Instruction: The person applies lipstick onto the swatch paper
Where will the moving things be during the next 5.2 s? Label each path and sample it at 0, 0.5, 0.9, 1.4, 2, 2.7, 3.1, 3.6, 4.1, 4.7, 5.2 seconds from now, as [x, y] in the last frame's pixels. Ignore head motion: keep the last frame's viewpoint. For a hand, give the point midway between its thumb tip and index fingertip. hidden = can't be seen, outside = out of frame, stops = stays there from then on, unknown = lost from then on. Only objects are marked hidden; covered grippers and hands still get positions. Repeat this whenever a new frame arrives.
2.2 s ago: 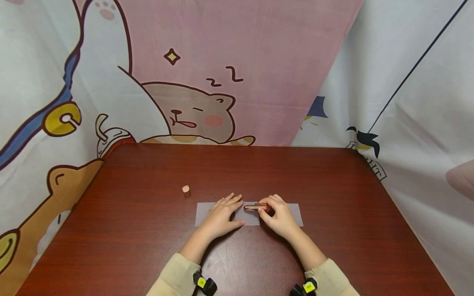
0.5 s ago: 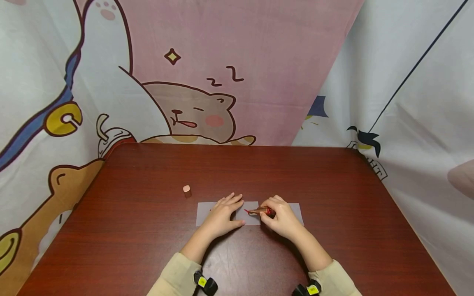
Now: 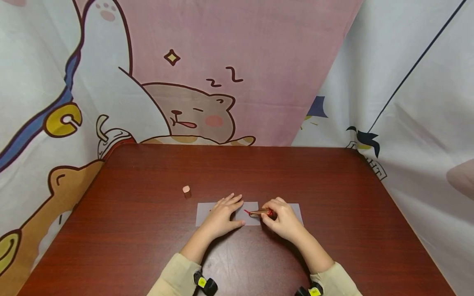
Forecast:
rose-gold tube of red lipstick: [263, 213] [263, 211] [266, 206] [268, 204] [275, 201] [294, 201] [304, 202] [310, 205] [308, 207] [303, 207] [300, 208]
left hand: [249, 213] [249, 213] [249, 213] [249, 211] [253, 207] [269, 208] [279, 210] [287, 211] [291, 212] [290, 213] unknown
right hand: [267, 215] [269, 212] [274, 207] [276, 205] [283, 203] [303, 203] [312, 204] [319, 206] [317, 207] [312, 209] [308, 209]

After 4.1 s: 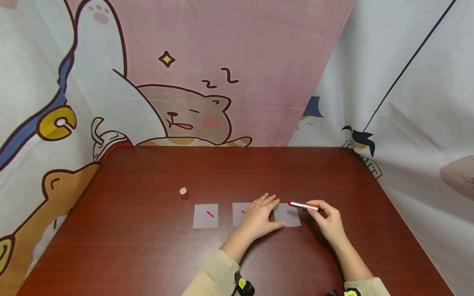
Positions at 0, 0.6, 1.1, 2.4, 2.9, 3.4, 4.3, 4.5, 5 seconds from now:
right hand: [313, 207] [308, 208] [305, 209] [303, 211] [310, 215] [313, 216] [318, 209] [319, 208] [319, 205]

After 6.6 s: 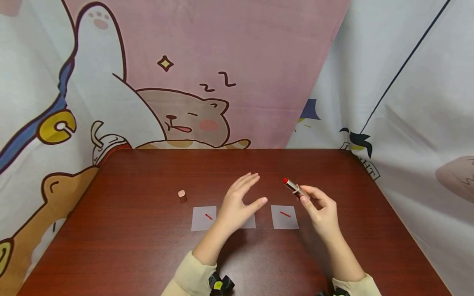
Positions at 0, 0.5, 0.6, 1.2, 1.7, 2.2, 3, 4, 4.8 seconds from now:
rose-gold tube of red lipstick: [297, 189] [291, 187] [289, 187] [276, 189] [265, 191] [263, 193] [260, 195] stops
left hand: [269, 188] [265, 185] [264, 185] [263, 185] [262, 185] [261, 187] [261, 191] stops
right hand: [306, 193] [299, 191] [297, 190] [283, 189] [271, 191] [270, 194] [267, 195] stops

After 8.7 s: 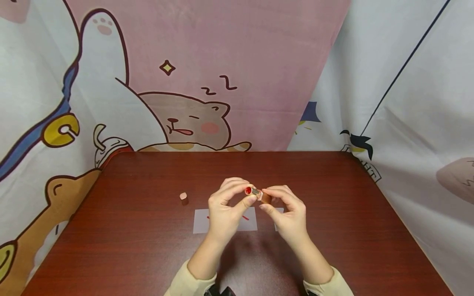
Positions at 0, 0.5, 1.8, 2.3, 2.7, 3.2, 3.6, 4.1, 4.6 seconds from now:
left hand: [260, 192] [259, 191] [229, 177] [191, 167] [182, 168] [182, 177] [185, 186] [189, 195] [189, 197]

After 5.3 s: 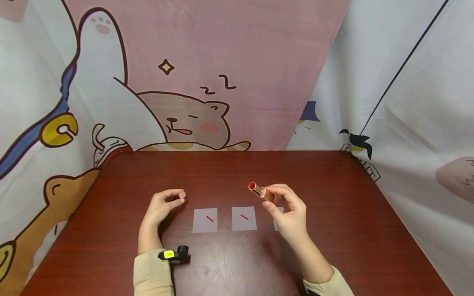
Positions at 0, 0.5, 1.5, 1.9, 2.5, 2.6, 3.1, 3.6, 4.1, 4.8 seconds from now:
rose-gold lipstick cap: [183, 197] [182, 191] [193, 177] [203, 177] [214, 181] [217, 182] [227, 186] [234, 188] [238, 188] [245, 190]
left hand: [188, 196] [188, 189] [197, 175] [206, 176] [217, 180] [220, 181] [231, 184] [237, 185] [241, 186] [248, 188]

